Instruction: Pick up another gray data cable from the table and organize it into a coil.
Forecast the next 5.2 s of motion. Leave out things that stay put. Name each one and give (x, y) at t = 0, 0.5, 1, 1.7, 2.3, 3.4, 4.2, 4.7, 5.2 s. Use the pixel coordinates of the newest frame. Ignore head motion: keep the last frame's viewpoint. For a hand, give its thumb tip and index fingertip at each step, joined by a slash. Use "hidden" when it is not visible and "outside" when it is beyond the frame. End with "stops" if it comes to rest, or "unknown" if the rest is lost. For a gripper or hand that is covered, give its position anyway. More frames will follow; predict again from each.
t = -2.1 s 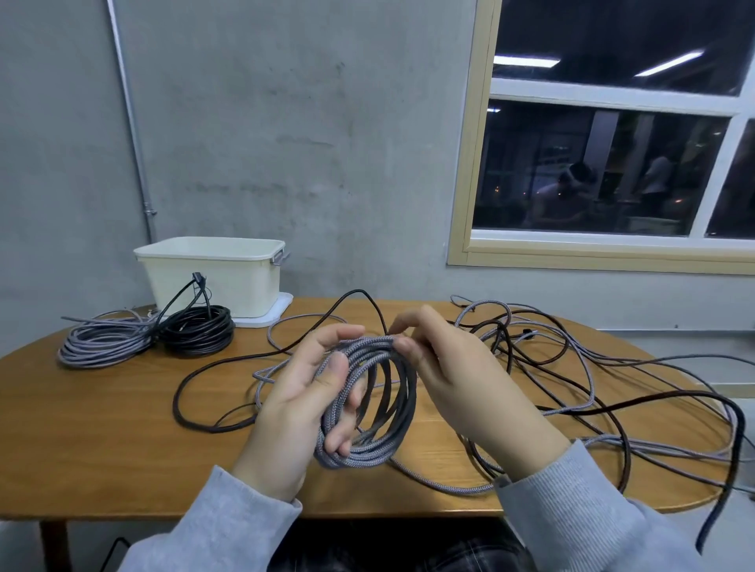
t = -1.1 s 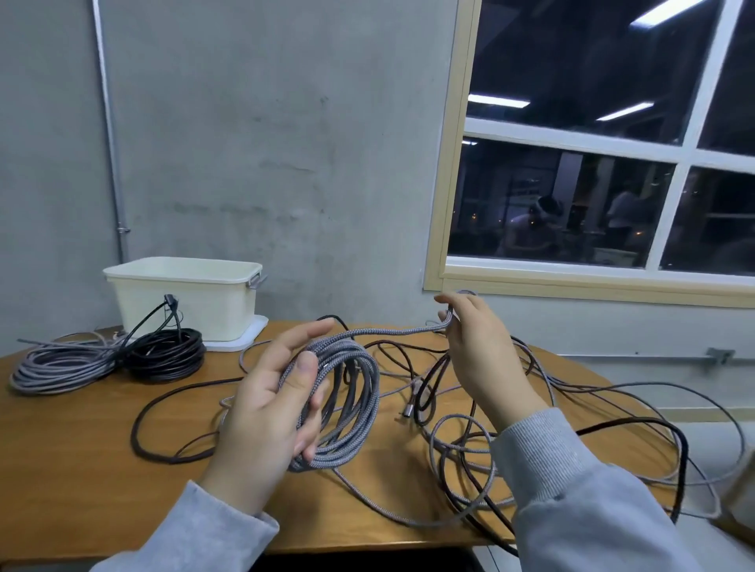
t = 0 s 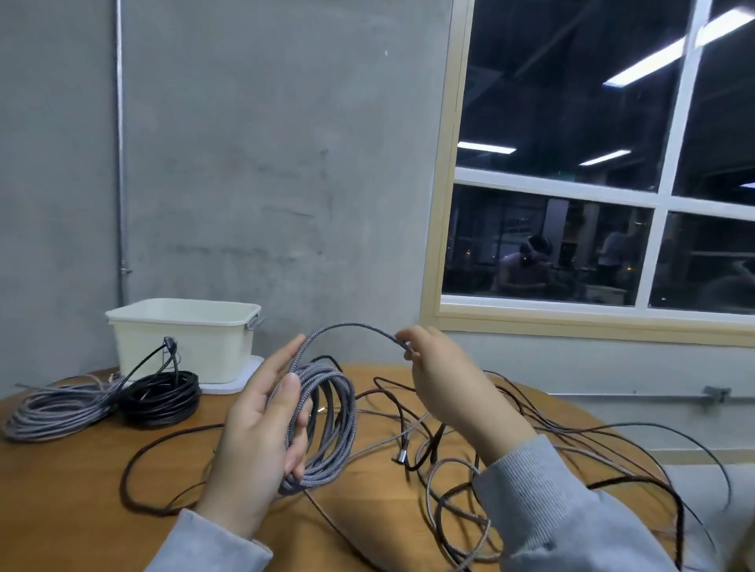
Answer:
gray braided data cable: (316, 425) (324, 473) (322, 460) (281, 441) (253, 444) (343, 471) (341, 497) (335, 481) (297, 447)
left hand: (298, 374)/(308, 330) (307, 408)/(328, 370) (276, 405)/(306, 386) (256, 398)/(256, 380) (274, 408)/(254, 386) (336, 456)/(361, 398) (336, 461)/(358, 412) (305, 437)/(325, 389) (234, 395)/(262, 392)
right hand: (416, 354)/(391, 321) (365, 384)/(362, 391) (363, 421)/(341, 415) (352, 476)/(341, 455) (315, 508)/(308, 510) (349, 444)/(358, 429) (365, 412)/(356, 400) (374, 410)/(357, 412) (356, 448)/(336, 391)

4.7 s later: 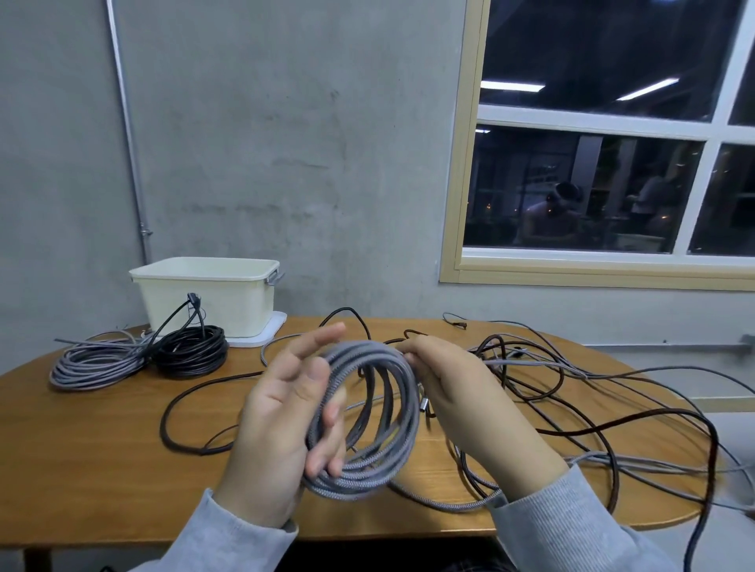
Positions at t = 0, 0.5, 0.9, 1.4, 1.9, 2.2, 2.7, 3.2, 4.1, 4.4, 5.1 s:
gray braided data cable: (363, 419) (323, 387) (315, 376) (287, 366) (282, 362) (304, 362) (348, 394) (359, 408) (328, 377) (282, 366) (290, 368)
left hand: (330, 370)/(348, 327) (255, 336)/(283, 332) (283, 323)/(284, 320) (288, 326)/(256, 298) (322, 366)/(316, 311) (319, 427)/(350, 324) (346, 383)/(357, 317) (337, 375)/(367, 348) (260, 320)/(283, 319) (205, 325)/(227, 318) (279, 345)/(269, 314)
right hand: (400, 351)/(382, 355) (383, 390)/(359, 334) (378, 401)/(366, 391) (359, 397)/(341, 378) (352, 430)/(337, 424) (338, 405)/(370, 395) (340, 369)/(364, 368) (391, 347)/(383, 350) (403, 357)/(380, 344) (404, 367)/(378, 352) (367, 434)/(337, 421)

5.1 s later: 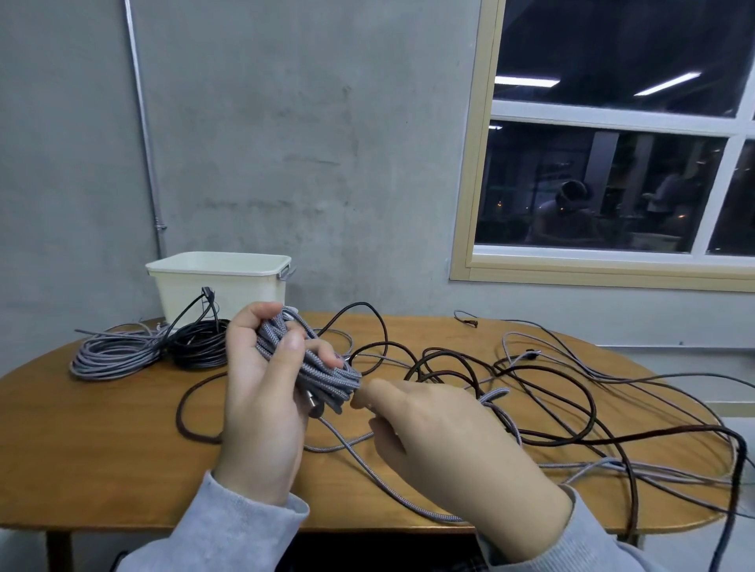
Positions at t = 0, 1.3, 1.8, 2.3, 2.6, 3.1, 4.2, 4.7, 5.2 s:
gray braided data cable: (307, 361) (356, 347) (317, 311) (251, 277) (291, 312) (360, 369) (337, 363) (300, 357) (285, 351)
left hand: (296, 338)/(287, 307) (428, 416)/(416, 333) (390, 337)/(370, 285) (289, 276)/(284, 240) (318, 296)/(319, 276) (346, 337)/(366, 289) (292, 305)/(304, 299) (285, 307)/(266, 301) (318, 328)/(292, 306)
right hand: (382, 428)/(352, 415) (391, 388)/(405, 370) (442, 292)/(446, 302) (394, 224)/(390, 261) (419, 254)/(394, 243) (386, 302)/(372, 298) (389, 370)/(374, 374) (356, 399)/(358, 396) (347, 399)/(336, 394)

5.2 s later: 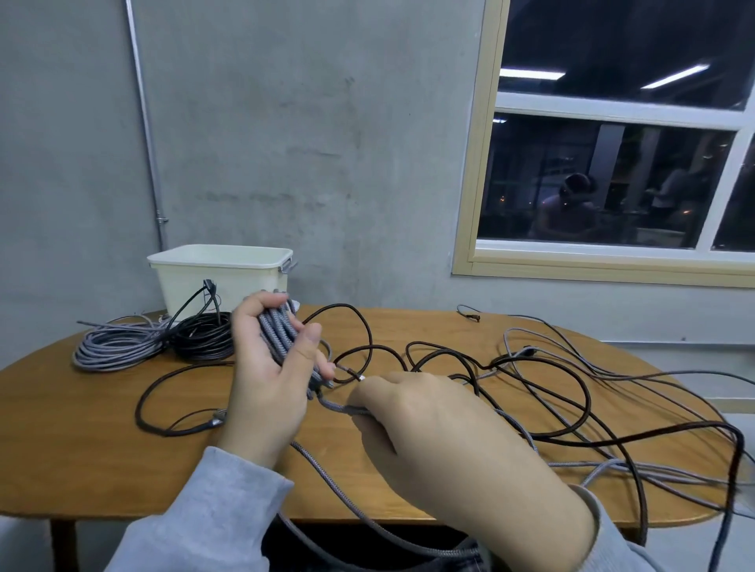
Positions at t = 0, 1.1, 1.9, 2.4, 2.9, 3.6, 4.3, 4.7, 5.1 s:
gray braided data cable: (287, 342) (357, 364) (375, 373) (366, 382) (345, 357) (307, 340) (279, 319) (310, 312) (343, 335)
left hand: (320, 319)/(293, 297) (369, 372)/(362, 306) (357, 344)/(382, 317) (331, 329)/(369, 305) (295, 310)/(314, 310) (283, 315)/(277, 282) (311, 304)/(280, 274) (374, 326)/(361, 287) (428, 419)/(403, 310)
right hand: (349, 391)/(337, 385) (418, 325)/(394, 316) (454, 297)/(438, 286) (418, 333)/(384, 310) (413, 345)/(381, 298) (391, 370)/(356, 344) (356, 396)/(351, 388) (348, 374)/(370, 384) (369, 373)/(410, 354)

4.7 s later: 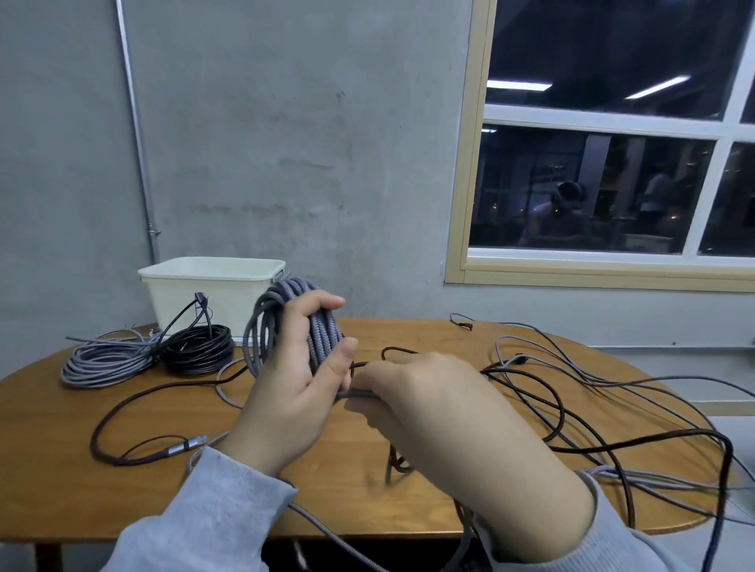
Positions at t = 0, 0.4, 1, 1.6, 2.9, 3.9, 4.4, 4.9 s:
gray braided data cable: (297, 328) (330, 351) (335, 365) (347, 365) (346, 382) (290, 357) (281, 352) (325, 369)
left hand: (360, 341)/(347, 303) (414, 433)/(390, 324) (362, 373)/(356, 307) (337, 349)/(355, 288) (344, 365)/(342, 284) (269, 326)/(256, 304) (304, 334)/(280, 325) (317, 446)/(334, 339)
right hand: (336, 389)/(359, 398) (355, 388)/(397, 367) (383, 337)/(384, 340) (401, 300)/(382, 272) (419, 315)/(419, 326) (349, 398)/(337, 377) (339, 426)/(347, 439) (326, 413)/(340, 405)

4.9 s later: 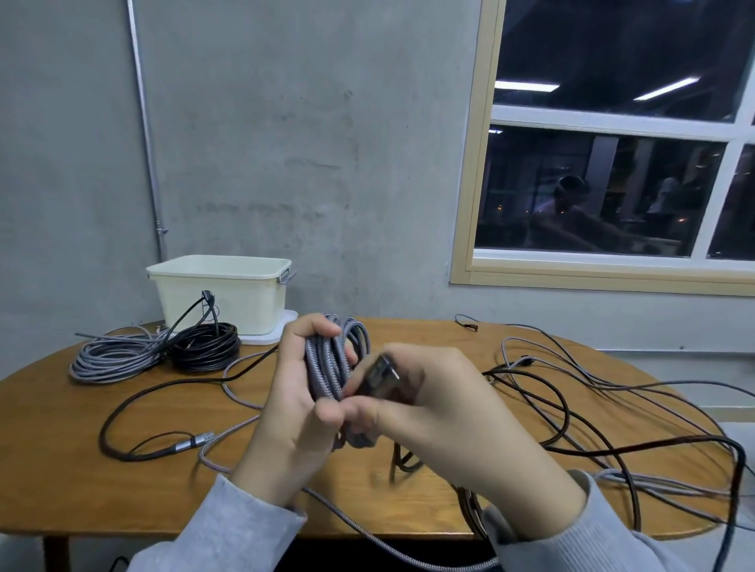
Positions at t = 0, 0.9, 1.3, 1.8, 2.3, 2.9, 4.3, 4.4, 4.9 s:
gray braided data cable: (335, 368) (361, 426) (359, 434) (388, 397) (440, 359) (414, 360) (395, 385) (394, 386) (413, 374)
left hand: (328, 444)/(344, 338) (334, 346)/(373, 309) (334, 347)/(378, 308) (338, 363)/(372, 354) (358, 378)/(352, 393) (369, 352)/(376, 420) (372, 390)/(380, 371) (366, 393)/(380, 377) (351, 394)/(369, 382)
right hand: (336, 412)/(349, 404) (370, 380)/(360, 348) (372, 371)/(367, 366) (405, 346)/(403, 346) (460, 326)/(465, 326) (439, 327)/(441, 326) (429, 338)/(420, 306) (430, 338)/(420, 306) (449, 329)/(441, 299)

